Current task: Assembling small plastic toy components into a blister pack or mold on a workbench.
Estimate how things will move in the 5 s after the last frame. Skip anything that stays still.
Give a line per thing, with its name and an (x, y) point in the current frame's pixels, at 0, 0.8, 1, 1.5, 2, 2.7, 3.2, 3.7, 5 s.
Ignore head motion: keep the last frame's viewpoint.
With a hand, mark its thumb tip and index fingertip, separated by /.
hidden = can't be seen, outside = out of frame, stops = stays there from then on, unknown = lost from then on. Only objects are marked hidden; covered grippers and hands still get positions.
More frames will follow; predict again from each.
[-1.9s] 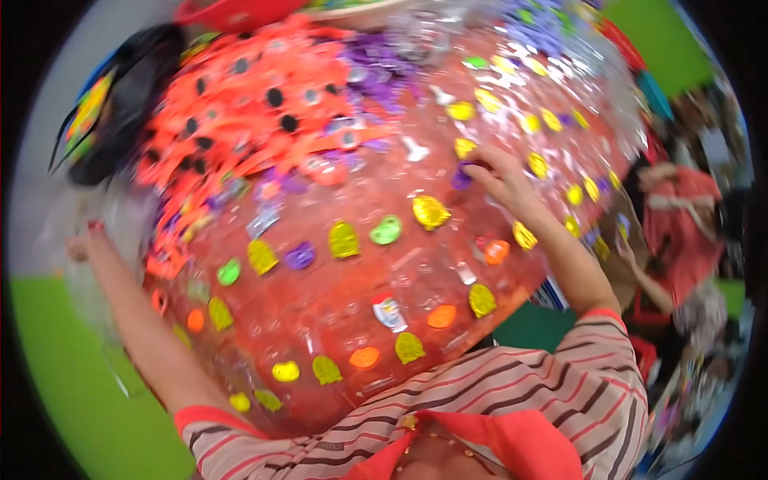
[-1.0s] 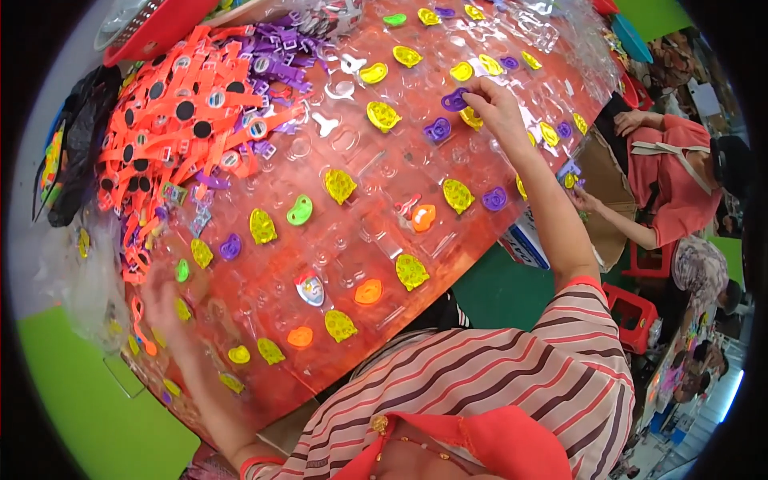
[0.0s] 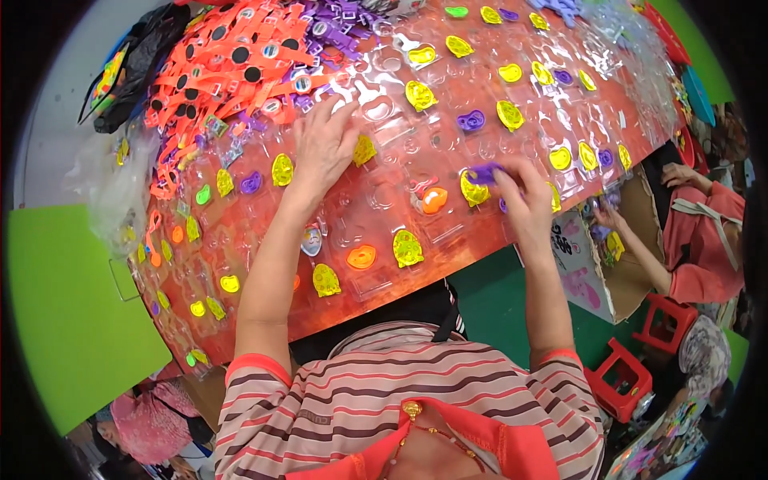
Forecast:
purple toy pacifier: (484, 174) (371, 112) (373, 111) (380, 110) stops
left hand: (355, 128)/(354, 105) (278, 218)/(267, 192) (282, 208)/(270, 179) (292, 202)/(283, 178) (287, 179)/(277, 157) (246, 239)/(224, 214) (245, 245)/(222, 224) (162, 251)/(154, 238) (277, 76)/(284, 43)
right hand: (499, 171)/(497, 163) (377, 104)/(376, 91) (355, 117)/(350, 103) (326, 128)/(322, 116) (322, 126)/(318, 113) (273, 155)/(260, 143) (247, 150)/(245, 144) (227, 176)/(221, 172) outside

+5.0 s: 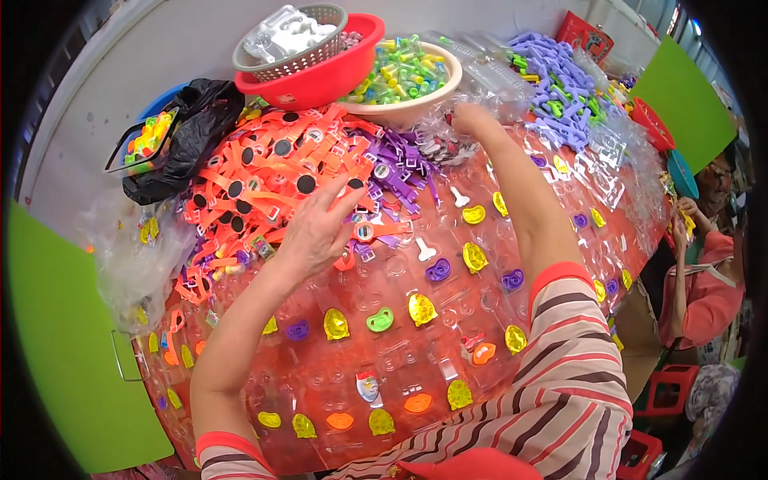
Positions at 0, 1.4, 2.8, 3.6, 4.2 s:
bunch of red and white flat toy pieces: hidden hidden (405, 292) (432, 392) (380, 415)
flat toy piece with white back: hidden hidden hidden (452, 352) (379, 277)
left hand: (346, 223)/(358, 190) (355, 282)/(361, 260) (402, 279)/(412, 266) (437, 380)/(445, 370) (375, 405)/(391, 389)
right hand: (456, 120)/(456, 116) (453, 108)/(454, 104) (426, 267)/(417, 245) (456, 333)/(460, 334) (374, 271)/(377, 263)

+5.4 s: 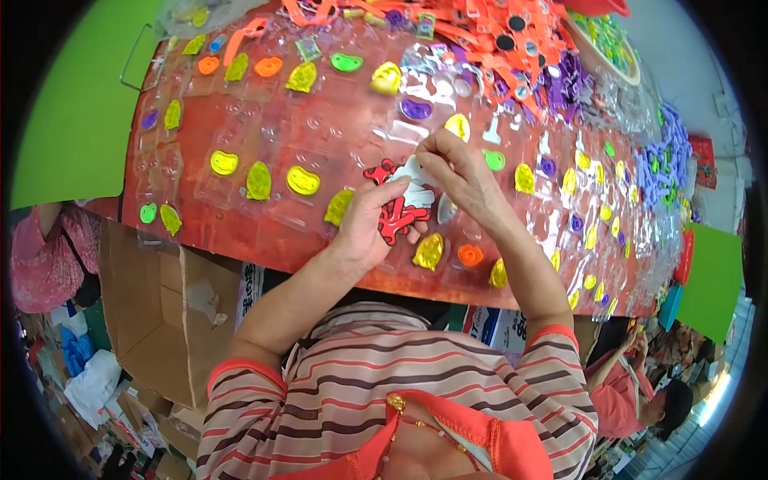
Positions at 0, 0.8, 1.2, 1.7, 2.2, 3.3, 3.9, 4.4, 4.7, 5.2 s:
bunch of red and white flat toy pieces: (400, 200) (361, 180) (341, 207) (345, 203) (357, 191) (304, 153) (301, 150) (300, 156) (297, 153) (279, 142)
flat toy piece with white back: (409, 169) (444, 88) (444, 77) (421, 74) (421, 87) (421, 87) (421, 87) (421, 87) (421, 87) hidden
flat toy piece with white back: hidden hidden hidden hidden (350, 154) (304, 120) (357, 48) (339, 46) (339, 46) hidden
flat toy piece with white back: hidden hidden hidden hidden hidden hidden hidden (313, 140) (317, 126) (306, 55)
left hand: (401, 178)/(420, 183) (356, 159)/(375, 156) (339, 193)/(354, 173) (341, 189)/(357, 172) (356, 177)/(373, 169) (298, 138)/(321, 130) (295, 134)/(317, 125) (291, 135)/(316, 126) (288, 131)/(312, 123) (271, 129)/(289, 122)
right hand: (422, 160)/(425, 159) (460, 89)/(458, 102) (453, 70)/(461, 76) (431, 77)/(438, 71) (372, 145)/(378, 144) (332, 107)/(329, 104) (367, 31)/(362, 25) (328, 136)/(336, 133) (326, 102)/(336, 105) (311, 38)/(324, 43)

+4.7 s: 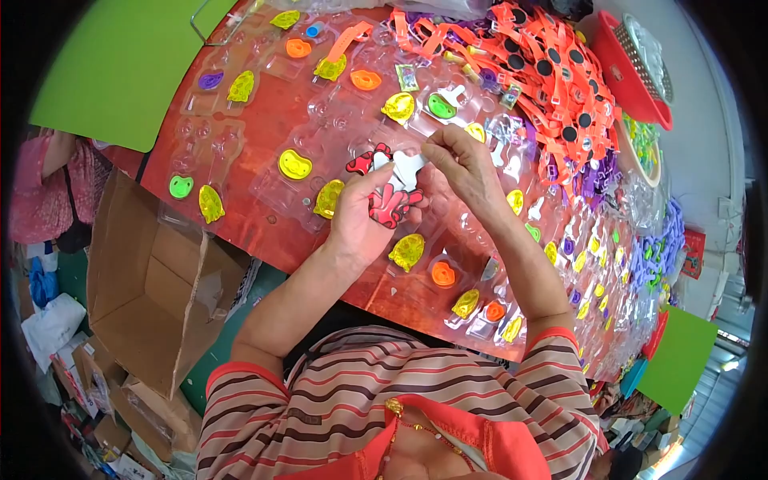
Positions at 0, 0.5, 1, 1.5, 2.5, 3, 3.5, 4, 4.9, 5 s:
bunch of red and white flat toy pieces: (386, 187) (367, 168) (349, 146) (344, 152) (280, 153) (248, 164) (245, 168) (247, 176) stops
flat toy piece with white back: (408, 166) (407, 84) (372, 92) (394, 58) hidden hidden hidden hidden hidden hidden
flat toy piece with white back: hidden hidden hidden hidden (312, 43) outside (310, 41) (316, 40) (316, 25) (317, 28)
flat toy piece with white back: hidden hidden hidden (364, 111) (297, 119) (265, 129) (262, 133) (263, 143) stops
left hand: (385, 163)/(408, 163) (363, 151)/(383, 152) (341, 126)/(365, 122) (339, 133)/(357, 126) (278, 137)/(296, 126) (242, 150)/(260, 140) (240, 153)/(258, 143) (240, 161)/(261, 151) (243, 166)/(258, 154) (242, 167)/(258, 155)
right hand: (427, 147)/(430, 151) (420, 72)/(426, 80) (383, 71)/(389, 83) (401, 48)/(410, 50) (317, 28)/(329, 29) outside (314, 25)/(324, 26) (321, 22)/(330, 23) (323, 9)/(326, 7) (326, 14)/(327, 11)

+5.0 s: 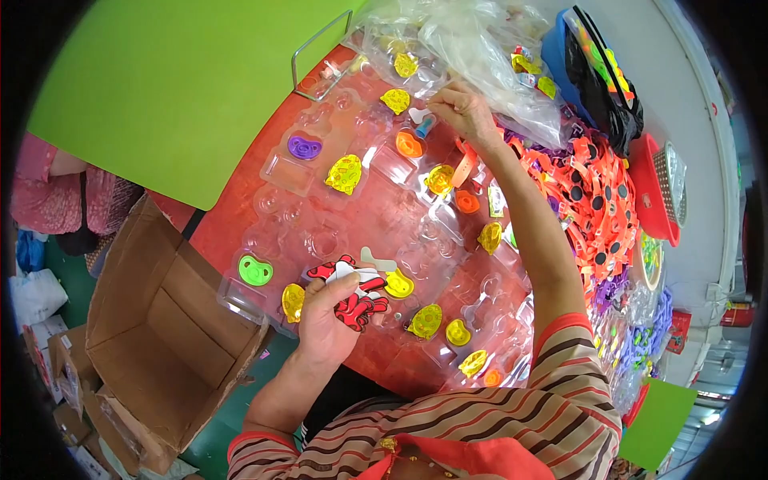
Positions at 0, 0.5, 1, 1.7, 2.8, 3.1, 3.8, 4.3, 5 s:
bunch of red and white flat toy pieces: (352, 292) (359, 291) (361, 296) (368, 299) (365, 301) (366, 300) (367, 303) (372, 305) (368, 286)
flat toy piece with white back: (377, 260) (383, 263) (386, 266) (393, 271) (390, 273) (388, 269) (387, 270) (390, 271) (387, 248)
small blue plastic cylinder: (425, 127) (425, 127) (425, 127) (423, 122) (429, 126) (429, 123) (452, 113) (454, 115) (433, 125)
left hand: (350, 277)/(368, 267) (356, 275)/(375, 271) (358, 280)/(377, 274) (366, 285)/(385, 277) (365, 288)/(381, 276) (365, 287)/(382, 277) (367, 291)/(385, 280) (371, 294)/(390, 283) (369, 269)/(392, 249)
right hand: (433, 104)/(434, 101) (432, 107)/(428, 104) (432, 121)/(441, 115) (430, 125)/(439, 122) (438, 117)/(423, 112) (439, 121)/(423, 113) (463, 112)/(447, 102) (466, 115)/(451, 105) (409, 244)/(395, 226)

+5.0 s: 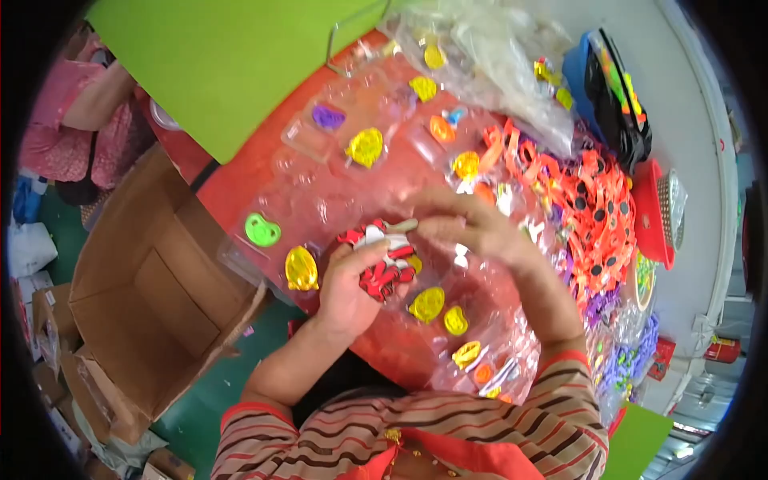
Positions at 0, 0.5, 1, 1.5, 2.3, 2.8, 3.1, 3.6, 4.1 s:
bunch of red and white flat toy pieces: (380, 259) (375, 239) (364, 248) (364, 256) (387, 283) (400, 283) (385, 198) (402, 180) (381, 150)
flat toy piece with white back: (402, 226) (410, 111) (412, 54) (382, 62) (355, 98) stops
flat red toy piece with white back: hidden hidden hidden hidden hidden hidden hidden (409, 127) (416, 99)
left hand: (384, 241)/(408, 227) (376, 224)/(393, 214) (358, 232)/(377, 220) (363, 241)/(378, 228) (389, 258)/(402, 256) (395, 266)/(415, 260) (385, 174)/(403, 171) (405, 160)/(419, 155) (381, 125)/(401, 128)
right hand: (426, 223)/(413, 206) (431, 108)/(422, 104) (425, 47)/(420, 42) (402, 58)/(395, 52) (388, 251)/(384, 238) (414, 178)/(412, 174) (418, 102)/(410, 112) (429, 119)/(422, 127) (434, 88)/(428, 97)

